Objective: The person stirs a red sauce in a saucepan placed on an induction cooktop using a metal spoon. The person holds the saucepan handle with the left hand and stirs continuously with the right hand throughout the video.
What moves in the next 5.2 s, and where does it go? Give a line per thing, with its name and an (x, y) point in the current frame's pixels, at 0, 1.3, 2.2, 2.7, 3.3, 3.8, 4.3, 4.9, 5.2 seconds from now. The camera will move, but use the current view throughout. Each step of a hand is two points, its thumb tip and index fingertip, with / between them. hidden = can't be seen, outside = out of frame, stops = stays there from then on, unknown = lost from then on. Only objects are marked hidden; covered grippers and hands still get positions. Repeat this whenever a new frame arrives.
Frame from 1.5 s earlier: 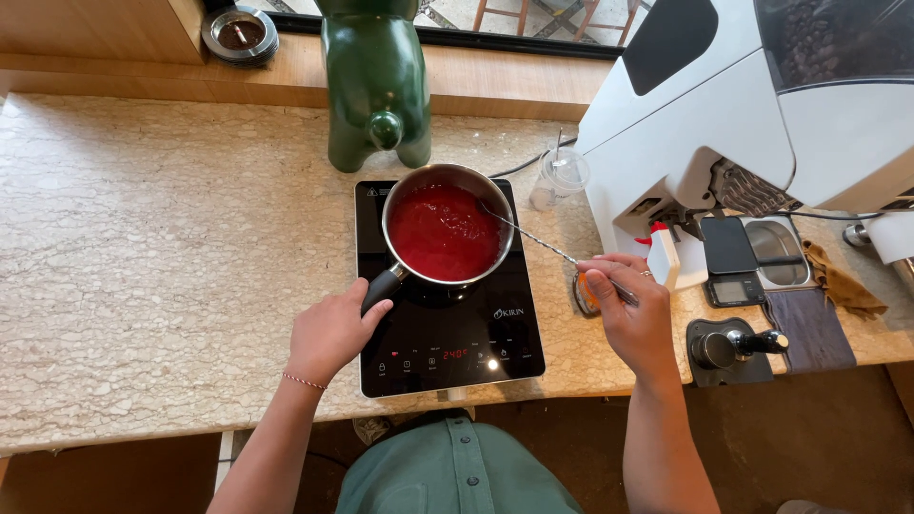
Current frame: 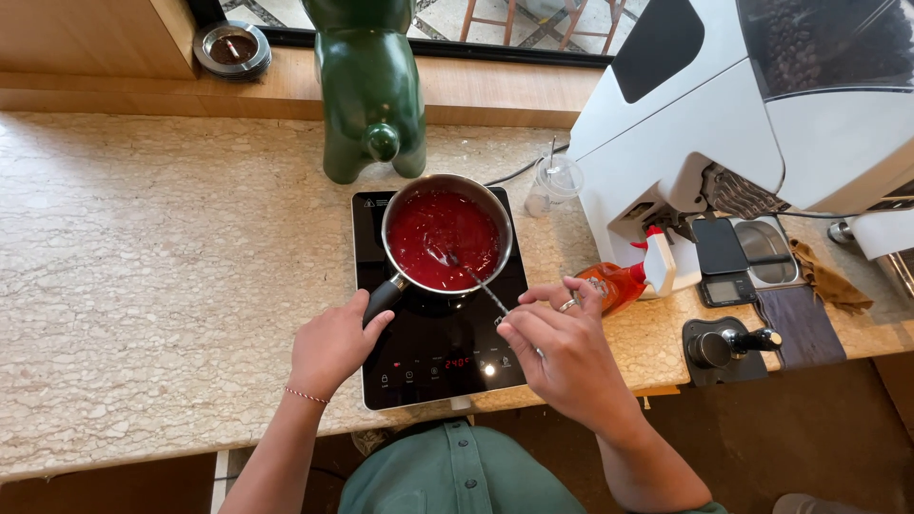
long twisted metal bar spoon: (488, 293) (452, 274) (509, 267) (561, 279) (485, 318) (489, 311) (511, 323) (501, 324) (510, 339)
left hand: (387, 313)/(362, 322) (367, 323)/(376, 319) (370, 337)/(349, 338) unknown
right hand: (501, 330)/(508, 334) (468, 311)/(467, 308) (510, 302)/(519, 307) (549, 314)/(554, 320) (465, 349)/(476, 360) (492, 348)/(497, 345) (522, 348)/(528, 348) (508, 342)/(515, 343) (519, 357)/(531, 364)

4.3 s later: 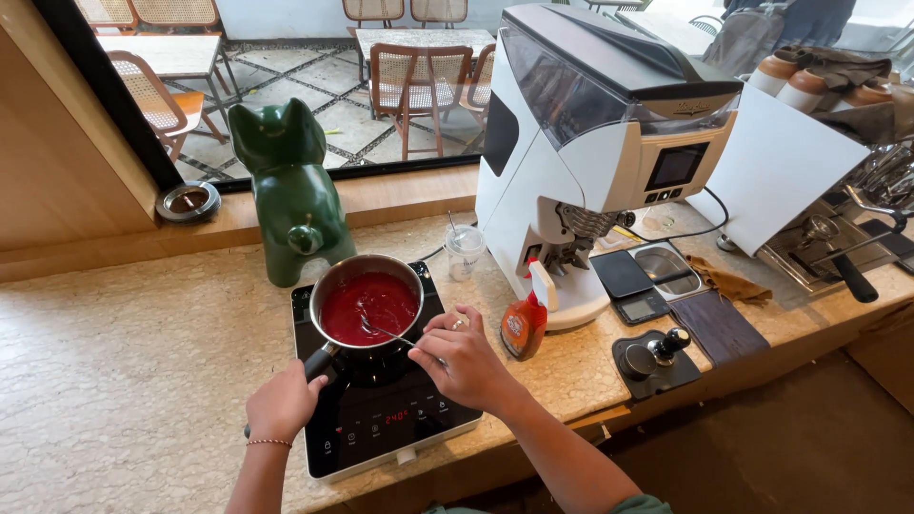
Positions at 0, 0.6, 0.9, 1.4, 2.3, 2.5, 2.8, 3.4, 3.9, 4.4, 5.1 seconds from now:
long twisted metal bar spoon: (400, 340) (394, 344) (397, 349) (388, 345) (390, 347) (374, 329) (384, 343) (378, 327) (379, 328) (376, 331) (385, 338)
right hand: (410, 357)/(422, 360) (400, 356)/(411, 359) (405, 361)/(421, 370) (391, 353)/(400, 358) (410, 356)/(413, 365) (399, 339)/(401, 346) (399, 352)/(403, 360) (401, 339)/(400, 343) (400, 337)/(401, 343) (397, 337)/(399, 343) (389, 354)/(395, 362)

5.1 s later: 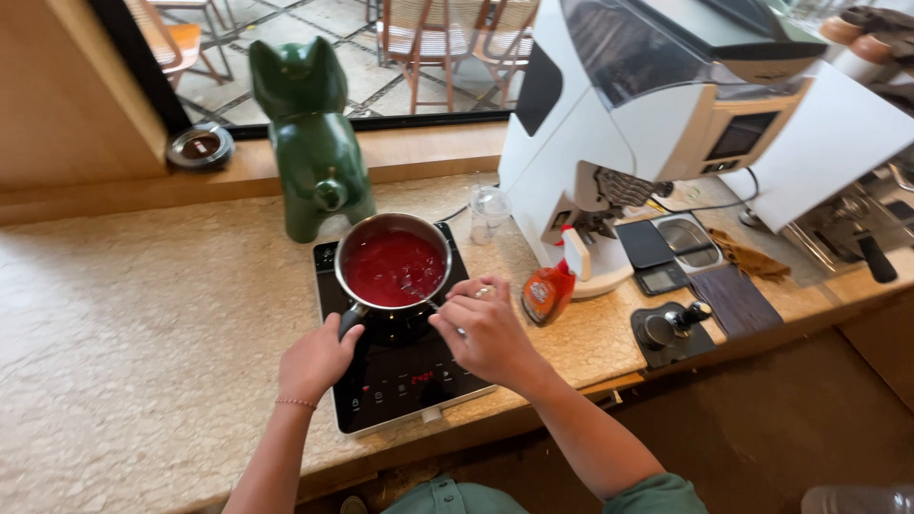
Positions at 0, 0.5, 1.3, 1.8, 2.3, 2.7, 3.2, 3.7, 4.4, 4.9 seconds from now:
long twisted metal bar spoon: (431, 303) (406, 294) (414, 290) (420, 278) (422, 267) (426, 294) (441, 306) (441, 309) (420, 300) (436, 293)
left hand: (363, 326)/(343, 338) (359, 323)/(335, 343) (344, 339)/(330, 341) (363, 328)/(342, 336) (368, 326)/(349, 331) (345, 323)/(335, 322) (339, 321)/(338, 322) (339, 327)/(339, 326) stops
right hand: (436, 319)/(441, 328) (406, 326)/(414, 326) (418, 323)/(430, 324) (435, 310)/(432, 302) (442, 291)/(443, 288) (435, 339)/(438, 331) (461, 345)/(463, 335) (452, 338)/(456, 332) (429, 325)/(429, 317) (443, 322)/(443, 311)

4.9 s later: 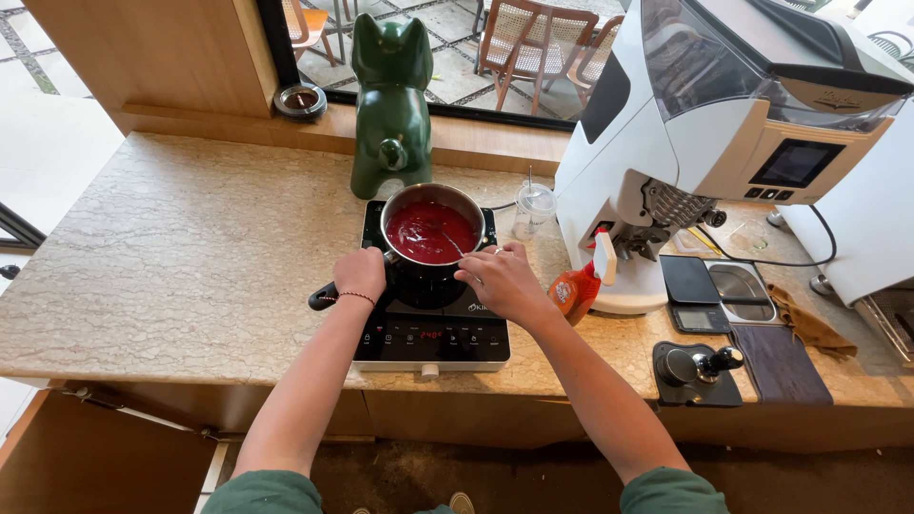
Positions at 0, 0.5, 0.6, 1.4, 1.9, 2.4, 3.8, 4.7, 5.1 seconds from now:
long twisted metal bar spoon: (457, 248) (455, 253) (449, 261) (457, 256) (453, 257) (453, 252) (460, 255) (438, 228) (442, 221)
right hand: (456, 275)/(460, 268) (451, 278)/(460, 278) (445, 288)/(455, 290) (449, 279)/(458, 279) (446, 284)/(459, 287) (443, 279)/(456, 283) (453, 281)/(462, 283) (440, 250)/(453, 252) (448, 248)/(461, 251)

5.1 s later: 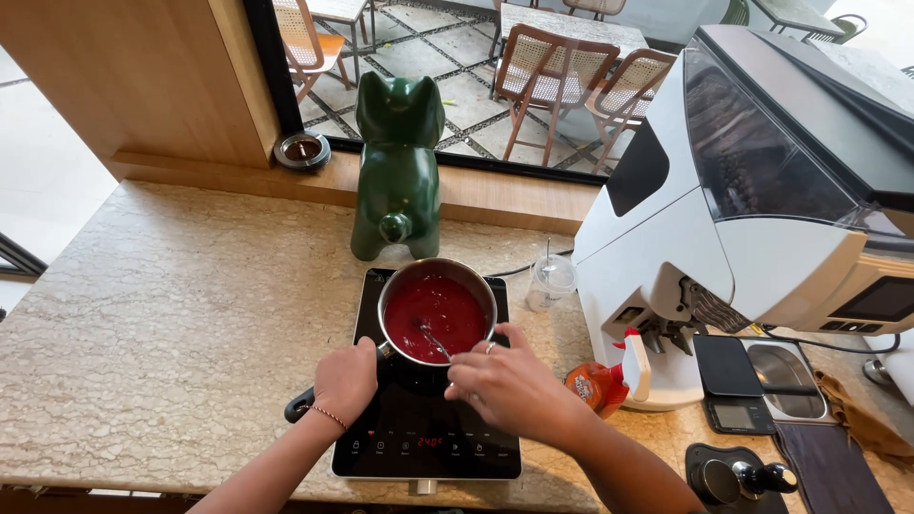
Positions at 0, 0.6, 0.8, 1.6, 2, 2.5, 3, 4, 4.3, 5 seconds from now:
long twisted metal bar spoon: (444, 353) (454, 333) (458, 366) (467, 341) (449, 343) (453, 336) (456, 338) (459, 338) (430, 358) (450, 335)
left hand: (352, 365)/(361, 367) (351, 366)/(361, 365) (351, 367)/(362, 365) (365, 382)/(346, 382) (384, 377)/(359, 366) stops
right hand: (449, 393)/(466, 393) (457, 370)/(462, 363) (458, 410)/(481, 417) (472, 383)/(476, 375) (456, 379)/(459, 370) (454, 371)/(460, 363) (453, 375)/(464, 371) (452, 370)/(459, 365) (428, 386)/(434, 381) (445, 370)/(452, 365)

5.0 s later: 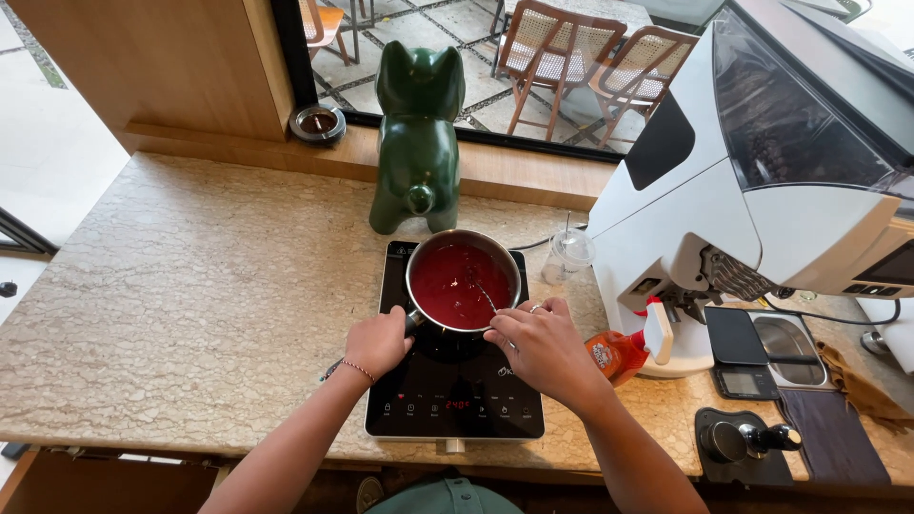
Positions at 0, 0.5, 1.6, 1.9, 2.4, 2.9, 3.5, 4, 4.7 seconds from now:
long twisted metal bar spoon: (490, 301) (492, 307) (498, 319) (471, 313) (478, 305) (476, 312) (504, 319) (497, 328) (487, 354)
right hand: (487, 334)/(491, 330) (493, 338)/(496, 334) (487, 355)/(514, 368) (475, 343)/(480, 338) (478, 337)/(482, 329) (479, 343)/(481, 334) (503, 357)/(510, 350) (497, 351)/(495, 343) (482, 387)/(488, 380)

